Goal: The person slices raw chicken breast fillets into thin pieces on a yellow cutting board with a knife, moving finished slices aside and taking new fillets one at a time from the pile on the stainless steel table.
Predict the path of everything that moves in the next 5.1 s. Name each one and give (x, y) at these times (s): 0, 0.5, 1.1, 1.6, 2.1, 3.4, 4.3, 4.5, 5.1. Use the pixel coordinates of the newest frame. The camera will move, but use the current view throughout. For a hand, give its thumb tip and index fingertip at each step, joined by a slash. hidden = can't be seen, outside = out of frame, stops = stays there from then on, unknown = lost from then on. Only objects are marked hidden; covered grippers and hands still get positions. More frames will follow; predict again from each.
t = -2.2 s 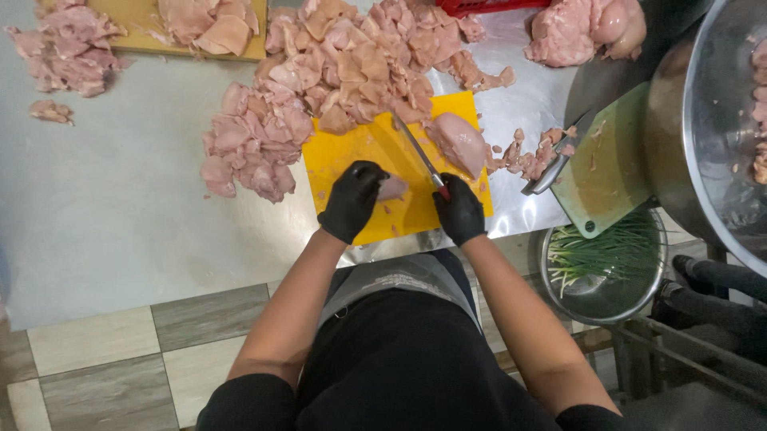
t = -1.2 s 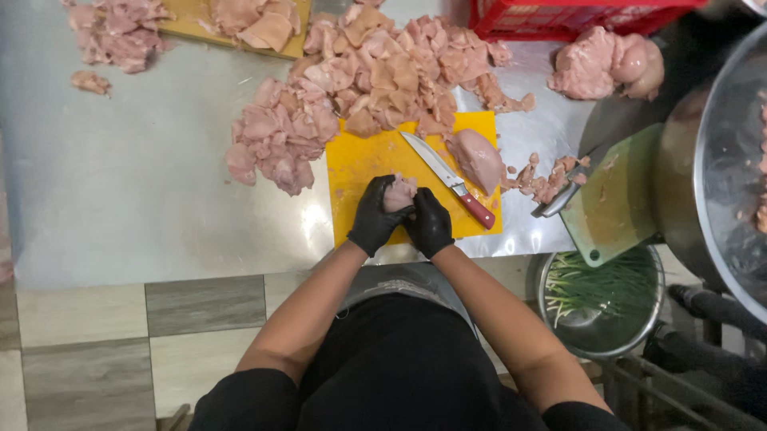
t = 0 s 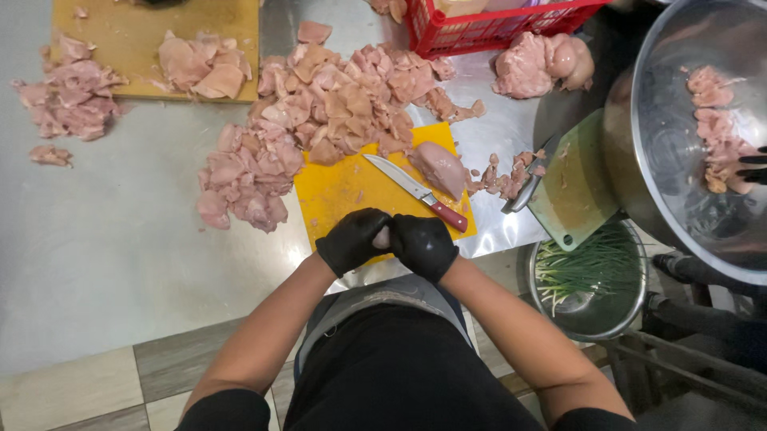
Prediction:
knife with red handle: (416, 192) (416, 192) (416, 192) (416, 192) (416, 192) (409, 227) (390, 222) (386, 221) (390, 236)
raw chicken breast fillet: (381, 237) (391, 223) (387, 234) (350, 215) (369, 208) (389, 196) (379, 202) (376, 200) (372, 202)
left hand: (393, 246)/(389, 229) (404, 247)/(395, 216) (398, 250)/(395, 226) (364, 217)/(354, 198) (356, 204)/(340, 199) (375, 219)/(363, 209) (361, 223)/(349, 211) (357, 224)/(345, 212) (349, 223)/(336, 215)
right hand: (389, 237)/(395, 234) (440, 219)/(439, 229) (405, 248)/(406, 243) (501, 208)/(493, 218) (469, 200)/(477, 175) (428, 256)/(434, 252) (410, 243)/(412, 231) (407, 240)/(410, 229) (411, 251)/(411, 238)

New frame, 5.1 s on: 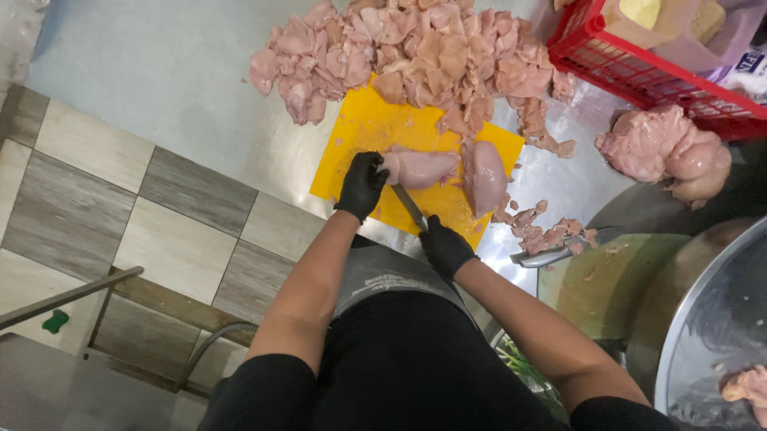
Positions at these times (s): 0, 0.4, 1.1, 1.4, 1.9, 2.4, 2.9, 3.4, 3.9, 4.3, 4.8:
knife with red handle: (410, 206) (396, 185) (428, 198) (417, 171) (419, 193) (412, 195) (400, 197) (443, 242) (434, 207) (413, 160) (419, 187)
thin chicken slice: hidden hidden hidden hidden hidden hidden hidden (384, 192) (356, 187) stops
left hand: (387, 171)/(380, 156) (366, 153)/(350, 144) (404, 162)/(396, 146) (400, 163)/(396, 148) (395, 172)/(394, 156) (394, 174)/(391, 159) (390, 181)/(383, 166) (375, 178)/(377, 158) (408, 165)/(401, 153) (405, 164)/(399, 152) (400, 169)/(396, 159)
right hand: (421, 234)/(430, 223) (402, 212)/(410, 204) (429, 232)/(440, 227) (419, 203)/(430, 193) (422, 233)/(433, 224) (413, 231)/(423, 222) (396, 215)/(402, 211) (452, 271)/(462, 257) (436, 236)/(444, 234) (413, 196)/(425, 190) (415, 223)/(428, 217)

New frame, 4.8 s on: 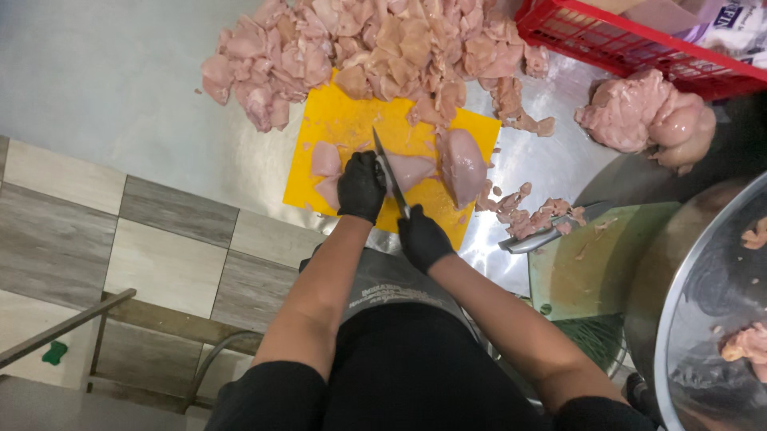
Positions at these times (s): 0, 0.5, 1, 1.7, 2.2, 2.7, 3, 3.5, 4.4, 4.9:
knife with red handle: (394, 186) (401, 217) (409, 228) (413, 201) (411, 201) (395, 151) (405, 202) (398, 190) (424, 235) (458, 233)
thin chicken slice: (325, 159) (325, 159) (325, 159) (325, 159) (325, 159) (325, 159) (325, 159) (325, 159) (325, 159) (313, 132)
left hand: (378, 165)/(373, 155) (379, 169)/(374, 161) (371, 156)/(366, 153) (374, 162)/(374, 152) (396, 160)/(384, 150) (394, 162)/(386, 151) (395, 166)/(392, 157) (392, 161)/(390, 155) (374, 161)/(370, 145) (316, 136)/(314, 123)
right hand: (399, 219)/(412, 211) (403, 244)/(416, 237) (428, 261)/(434, 248) (416, 232)/(426, 232) (414, 234)/(427, 229) (394, 194)/(407, 185) (404, 235)/(419, 227) (399, 226)/(414, 216) (425, 271)/(427, 254) (460, 268)/(465, 268)

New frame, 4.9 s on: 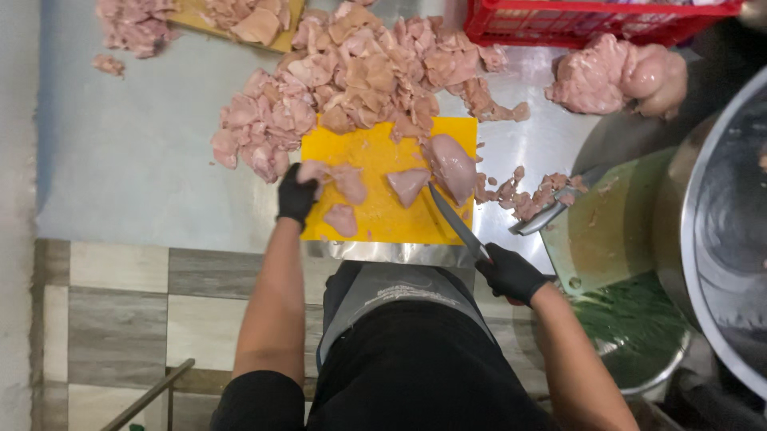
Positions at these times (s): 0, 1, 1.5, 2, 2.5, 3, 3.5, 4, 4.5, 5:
knife with red handle: (465, 232) (467, 235) (480, 235) (476, 244) (434, 254) (449, 253) (443, 243) (457, 243) (447, 245) (431, 244)
raw chicken breast fillet: (407, 184) (407, 184) (433, 184) (416, 204) (404, 209) (397, 198) (414, 205) (423, 216) (423, 218) (408, 210)
left hand: (317, 178)/(312, 168) (368, 221)/(375, 213) (440, 202)/(436, 173) (430, 192)/(419, 193) (408, 230)/(408, 202) (399, 239)/(391, 241) (421, 219)/(412, 204) (423, 204)/(403, 175) (427, 224)/(421, 208) (400, 186)/(390, 172)
right hand: (476, 264)/(482, 264) (466, 272)/(474, 275) (470, 268)/(471, 269) (464, 272)/(463, 272) (425, 280)/(428, 275) (439, 281)/(440, 281) (434, 269)/(432, 272) (445, 272)/(450, 264) (437, 272)/(436, 277) (429, 272)/(430, 270)

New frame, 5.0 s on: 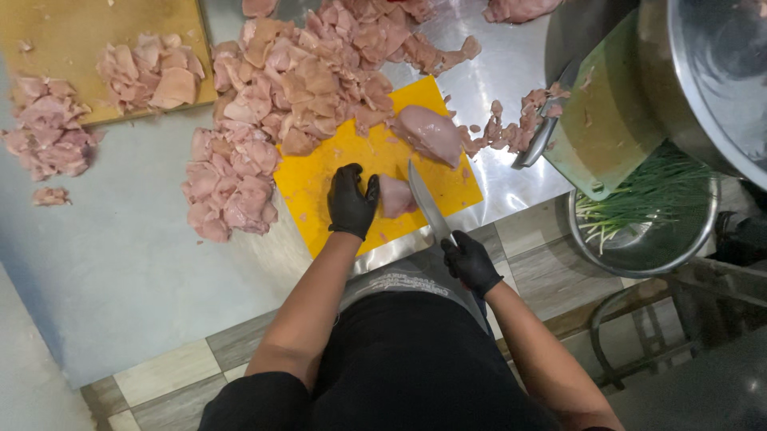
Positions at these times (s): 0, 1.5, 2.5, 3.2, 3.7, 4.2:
knife with red handle: (433, 215) (417, 229) (390, 186) (391, 204) (393, 204) (400, 215)
left hand: (377, 176)/(361, 168) (391, 189)/(386, 193) (386, 181)/(379, 184) (386, 182)/(379, 183) (370, 205)/(366, 205) (376, 199)/(367, 197)
right hand: (443, 243)/(443, 241) (424, 255)/(429, 246) (397, 221)/(408, 219) (396, 242)/(402, 232) (409, 241)/(416, 235) (410, 249)/(419, 238)

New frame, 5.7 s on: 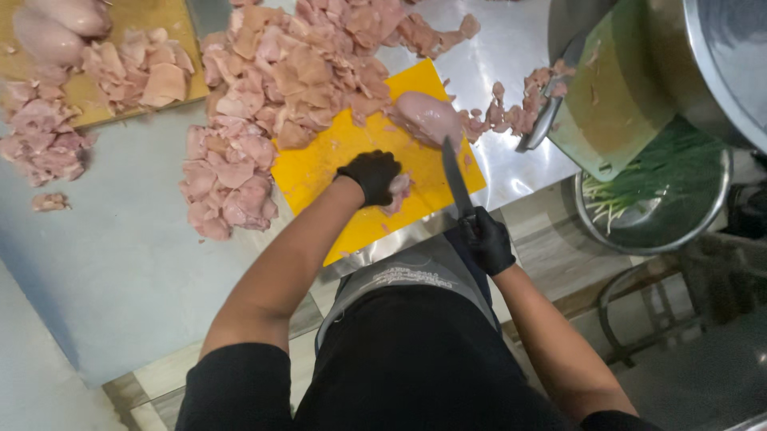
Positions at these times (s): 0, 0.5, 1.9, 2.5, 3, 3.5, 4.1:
knife with red handle: (459, 192) (446, 188) (404, 183) (395, 185) (393, 202) (399, 207) (388, 203)
raw chicken breast fillet: (395, 190) (401, 205) (393, 167) (395, 176) (396, 185) stops
left hand: (393, 197)/(400, 183) (410, 213)/(406, 210) (388, 170)/(382, 161) (386, 179)/(383, 169) (386, 176)/(380, 171) (378, 198)/(366, 189) (384, 196)/(367, 191)
right hand: (465, 223)/(465, 215) (451, 217)/(455, 212) (407, 203)/(416, 205) (396, 211)/(404, 209) (396, 232)/(406, 227) (418, 238)/(422, 226) (399, 235)/(411, 231)

